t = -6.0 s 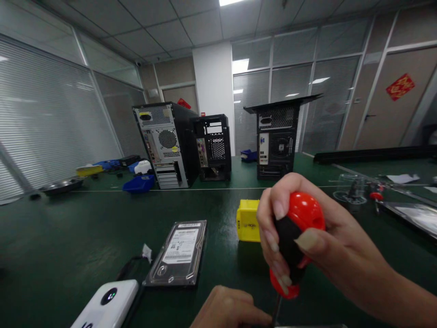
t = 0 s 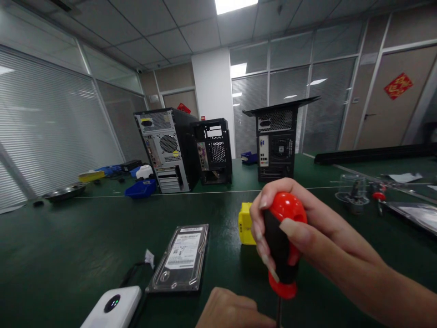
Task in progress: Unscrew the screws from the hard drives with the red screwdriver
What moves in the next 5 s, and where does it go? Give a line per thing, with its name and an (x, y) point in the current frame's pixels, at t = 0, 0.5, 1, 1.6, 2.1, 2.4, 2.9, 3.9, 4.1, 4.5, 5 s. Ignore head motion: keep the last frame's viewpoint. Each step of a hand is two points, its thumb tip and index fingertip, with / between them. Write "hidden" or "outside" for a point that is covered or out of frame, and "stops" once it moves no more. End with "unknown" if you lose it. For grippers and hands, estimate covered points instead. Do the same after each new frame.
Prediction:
red and black screwdriver: (284, 243) (292, 235) (283, 239) (284, 237) (283, 236) (283, 236) (285, 241) (293, 242) (290, 246) (291, 245) (289, 251)
right hand: (281, 219)/(258, 213) (291, 207)/(272, 199) (281, 209)/(262, 206) (279, 209)/(260, 203) (282, 210)/(262, 204) (284, 213)/(264, 205) (281, 218)/(262, 207) (268, 236)/(274, 212) (279, 222)/(262, 209) (280, 224)/(271, 214) (285, 216)/(266, 217)

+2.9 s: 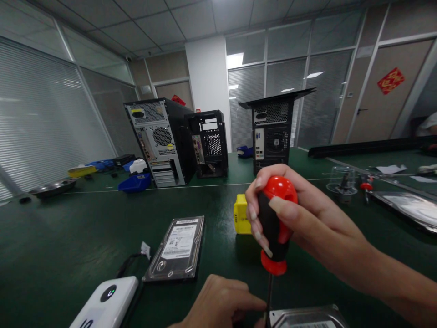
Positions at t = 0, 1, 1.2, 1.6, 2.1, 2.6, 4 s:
red and black screwdriver: (277, 225) (285, 226) (281, 230) (283, 229) (280, 234) (289, 237) (283, 231)
left hand: outside/(270, 320) (272, 327)/(270, 319) outside/(275, 315) outside/(270, 316) (272, 325)/(266, 315) outside/(269, 314) (261, 320)/(272, 321)
right hand: (273, 203)/(255, 194) (261, 222)/(267, 199) (271, 207)/(256, 196) (272, 209)/(264, 200) (277, 201)/(259, 203) (271, 233)/(270, 209) (284, 204)/(258, 199)

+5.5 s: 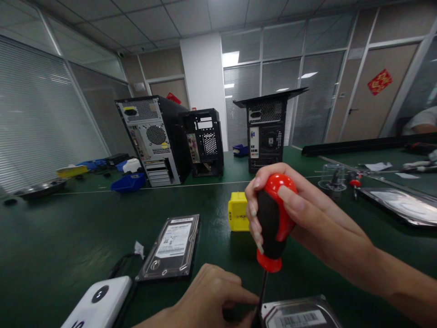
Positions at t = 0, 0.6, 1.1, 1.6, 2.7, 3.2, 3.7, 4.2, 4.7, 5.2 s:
red and black screwdriver: (274, 222) (285, 222) (282, 222) (281, 222) (274, 228) (269, 231) (272, 232) (273, 228) (273, 228) (265, 226)
left hand: (251, 315)/(261, 314) (255, 318)/(261, 309) (264, 315)/(264, 311) (258, 310)/(262, 316) (255, 319)/(267, 323) (255, 316)/(268, 313) (257, 320)/(272, 318) (258, 319)/(273, 314) (263, 311)/(269, 313) (261, 313)/(266, 311)
right hand: (279, 191)/(257, 194) (284, 190)/(260, 188) (259, 209)/(262, 194) (255, 212)/(256, 192) (247, 216)/(251, 198) (249, 214)/(245, 211) (247, 218)/(246, 211) (242, 214)/(245, 204) (244, 219)/(248, 208) (260, 196)/(235, 189)

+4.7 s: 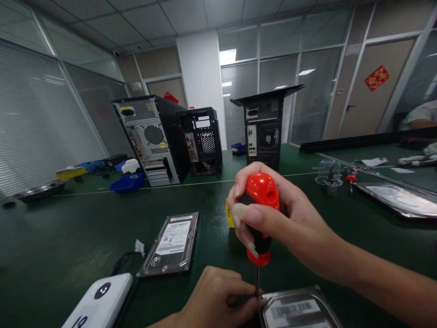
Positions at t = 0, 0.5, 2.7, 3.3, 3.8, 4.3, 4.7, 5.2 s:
red and black screwdriver: (260, 219) (253, 216) (343, 246) (324, 236) (311, 229) stops
yellow plastic bin: (230, 215) (230, 215) (230, 215) (230, 215) (243, 206) (243, 206) (244, 206) (248, 207)
left hand: (259, 302)/(265, 303) (258, 304)/(263, 302) (265, 309)/(264, 300) (262, 298)/(257, 310) (256, 297)/(256, 307) (257, 296)/(257, 303) (258, 295)/(257, 303) (259, 289)/(255, 303)
right hand: (234, 211)/(238, 202) (248, 189)/(226, 184) (329, 243)/(326, 235) (276, 220)/(264, 207) (255, 221)/(254, 211) (258, 220)/(256, 210) (263, 224)/(261, 216) (265, 224)/(262, 216)

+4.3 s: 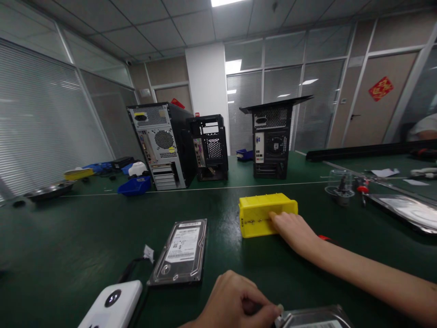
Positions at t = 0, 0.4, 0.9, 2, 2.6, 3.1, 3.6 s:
left hand: (276, 312)/(276, 320) (278, 311)/(276, 320) (279, 305)/(274, 320) (278, 306)/(273, 314) (282, 307)/(279, 324) (283, 308)/outside (284, 304)/outside
right hand: (270, 230)/(267, 219) (275, 234)/(273, 226) (278, 234)/(274, 226) (280, 237)/(277, 228) (280, 238)/(276, 228) stops

